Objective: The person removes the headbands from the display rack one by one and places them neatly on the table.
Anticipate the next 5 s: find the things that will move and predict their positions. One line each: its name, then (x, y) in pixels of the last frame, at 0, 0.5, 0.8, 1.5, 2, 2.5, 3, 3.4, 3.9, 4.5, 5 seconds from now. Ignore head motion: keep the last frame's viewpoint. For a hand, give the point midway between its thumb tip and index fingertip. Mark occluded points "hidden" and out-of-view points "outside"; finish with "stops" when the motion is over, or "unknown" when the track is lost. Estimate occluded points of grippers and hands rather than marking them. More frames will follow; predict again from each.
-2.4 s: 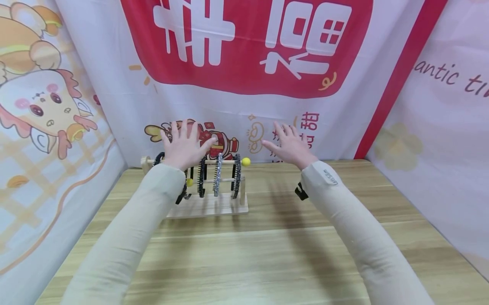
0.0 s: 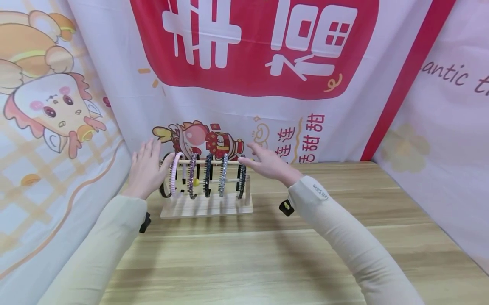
black toothed headband: (241, 178) (241, 178) (241, 177) (243, 173) (245, 166) (249, 158) (259, 154) (267, 152) (274, 156) (279, 169) (278, 178)
left hand: (162, 145) (152, 150) stops
right hand: (239, 150) (233, 155) (231, 158) (233, 158) (237, 148) (242, 141) (254, 136) (264, 135) (275, 140) (279, 155) (279, 165)

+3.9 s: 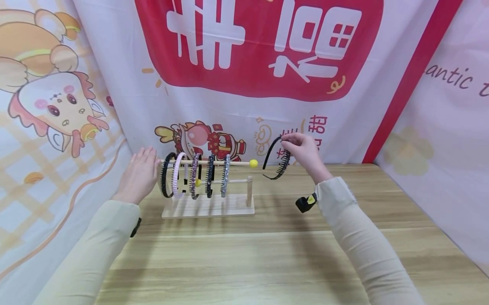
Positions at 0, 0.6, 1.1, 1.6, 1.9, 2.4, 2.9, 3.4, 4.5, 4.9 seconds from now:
black toothed headband: (277, 158) (281, 170) (280, 179) (275, 182) (272, 186) (270, 189) stops
right hand: (278, 141) (281, 156) (281, 166) (283, 176) (281, 184) (277, 197) (275, 198) (274, 194) (256, 152) (242, 152)

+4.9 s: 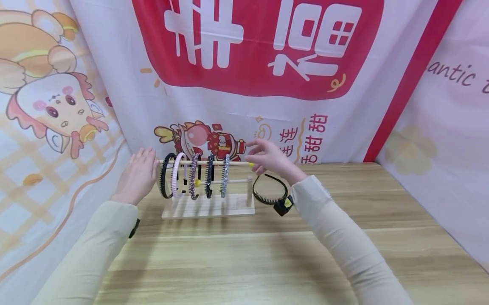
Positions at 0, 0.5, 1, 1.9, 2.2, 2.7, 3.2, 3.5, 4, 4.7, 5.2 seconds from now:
silver beaded headband: (225, 175) (225, 175) (225, 175) (228, 174) (230, 172) (236, 167) (242, 162) (250, 157) (262, 155) (278, 153) (291, 156)
right hand: (241, 152) (228, 155) (221, 162) (221, 161) (224, 158) (231, 152) (244, 147) (253, 143) (265, 141) (286, 140) (299, 145)

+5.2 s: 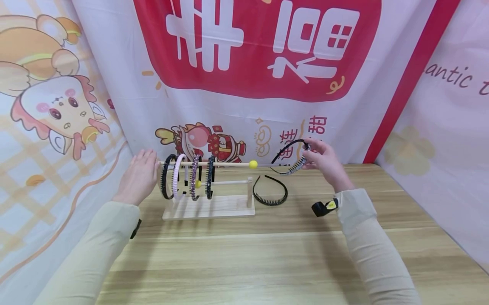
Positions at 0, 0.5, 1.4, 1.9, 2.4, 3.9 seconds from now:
silver beaded headband: (290, 157) (297, 163) (306, 181) (308, 186) (308, 189) (307, 191)
right hand: (299, 146) (306, 154) (314, 173) (315, 185) (312, 196) (308, 198)

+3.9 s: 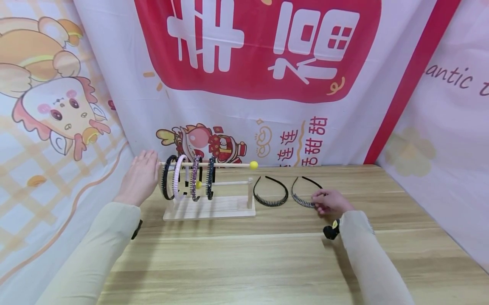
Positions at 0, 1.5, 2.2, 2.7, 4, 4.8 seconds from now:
right hand: (308, 199) (274, 159) (246, 154) (226, 155) (201, 165) (207, 162)

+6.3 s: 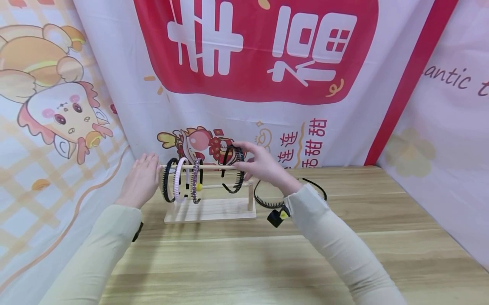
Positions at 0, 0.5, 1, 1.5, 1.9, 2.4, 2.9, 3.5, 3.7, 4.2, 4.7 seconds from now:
dark beaded headband: (234, 169) (245, 162) (257, 156) (270, 154) (283, 150) (300, 152) (315, 155) (329, 161) (332, 165) (339, 172) (343, 179)
right hand: (229, 154) (243, 147) (255, 141) (269, 139) (284, 136) (301, 138) (317, 141) (332, 150) (336, 154) (341, 161) (344, 168)

